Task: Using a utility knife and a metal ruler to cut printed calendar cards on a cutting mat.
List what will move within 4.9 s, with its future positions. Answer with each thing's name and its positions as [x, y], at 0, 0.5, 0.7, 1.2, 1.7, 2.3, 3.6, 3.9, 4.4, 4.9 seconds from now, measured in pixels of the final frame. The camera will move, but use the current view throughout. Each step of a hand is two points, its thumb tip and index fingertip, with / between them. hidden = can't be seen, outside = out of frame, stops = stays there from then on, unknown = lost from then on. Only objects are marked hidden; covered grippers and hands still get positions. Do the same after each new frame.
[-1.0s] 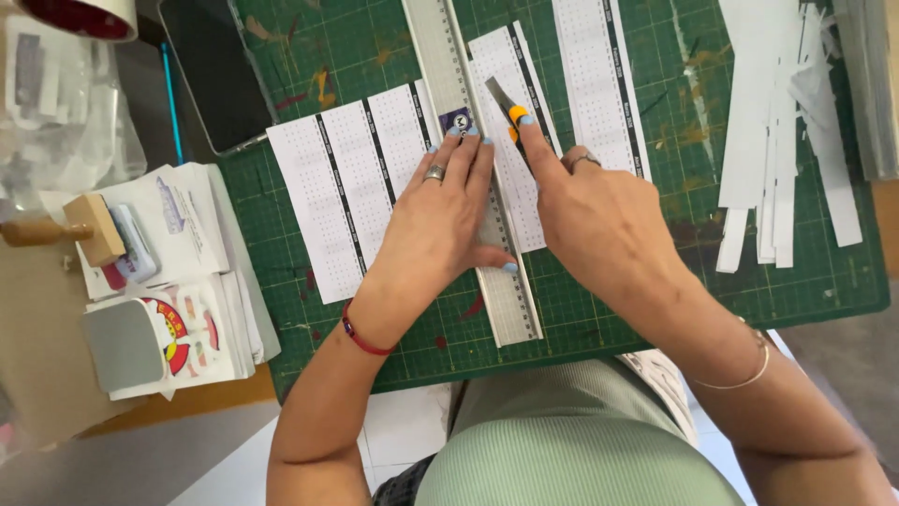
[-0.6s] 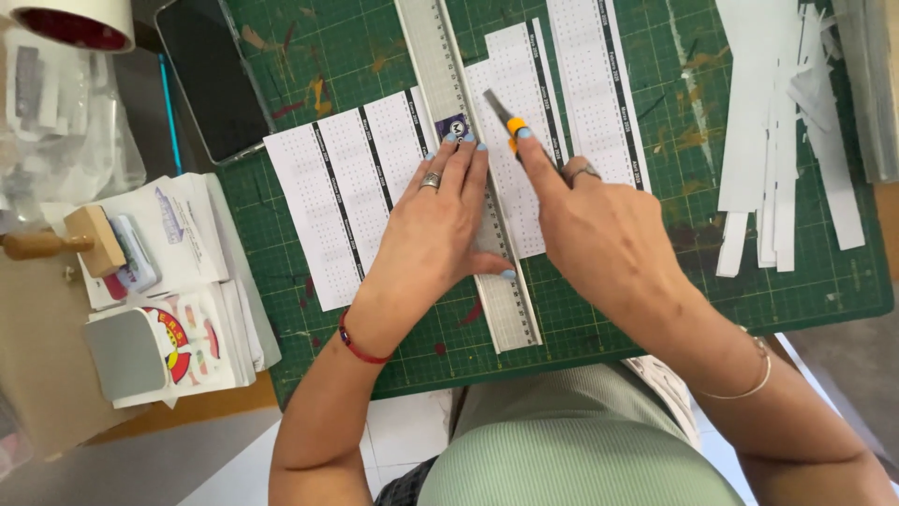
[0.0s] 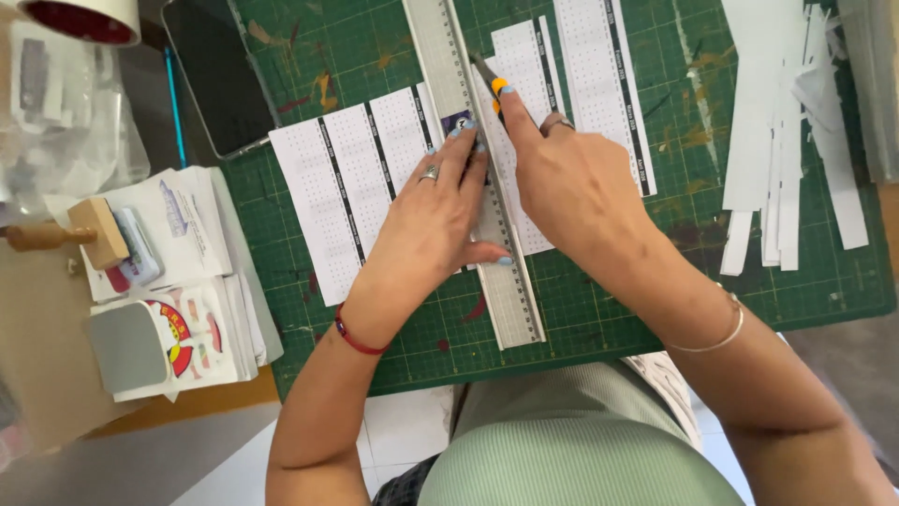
yellow and black utility knife: [511, 115] [504, 128] [508, 151] [527, 217] [546, 278] [574, 331] [782, 152] [774, 147] [767, 154] [761, 162]
printed calendar strip: [508, 162] [508, 162] [508, 162] [508, 162] [508, 162] [508, 162] [508, 162] [508, 162] [527, 155] [522, 153]
left hand: [504, 261]/[480, 151] [509, 260]/[485, 147] [510, 262]/[485, 143] [510, 259]/[484, 144] [510, 258]/[485, 140] [511, 260]/[484, 143] [515, 190]/[486, 132] [516, 188]/[490, 130] [514, 177]/[496, 126] [541, 262]/[546, 197]
right hand: [543, 159]/[514, 93] [525, 163]/[503, 106] [533, 187]/[510, 130] [554, 260]/[533, 201] [576, 326]/[552, 268] [628, 383]/[581, 318] [801, 205]/[807, 139] [789, 212]/[794, 134] [778, 215]/[779, 140] [759, 227]/[763, 158]

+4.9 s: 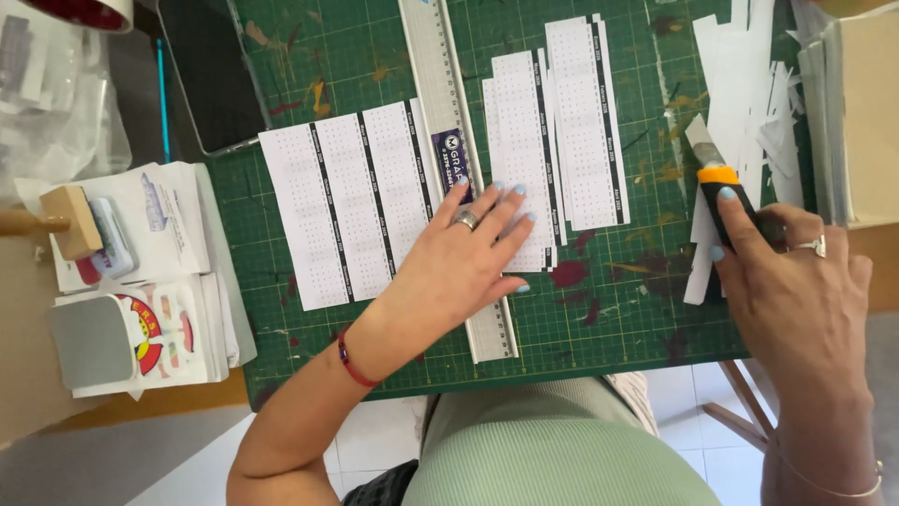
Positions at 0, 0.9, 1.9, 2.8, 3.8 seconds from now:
yellow and black utility knife: [726, 204] [734, 222] stops
printed calendar strip: [525, 152] [518, 168] stops
left hand: [520, 282]/[528, 220] [519, 272]/[531, 224] [519, 273]/[529, 227] [570, 303]/[581, 235] [614, 303]/[593, 215]
right hand: [722, 263]/[729, 200] [613, 73]/[590, 7] [591, 73]/[577, 23] [592, 73]/[575, 27] [594, 73]/[581, 29]

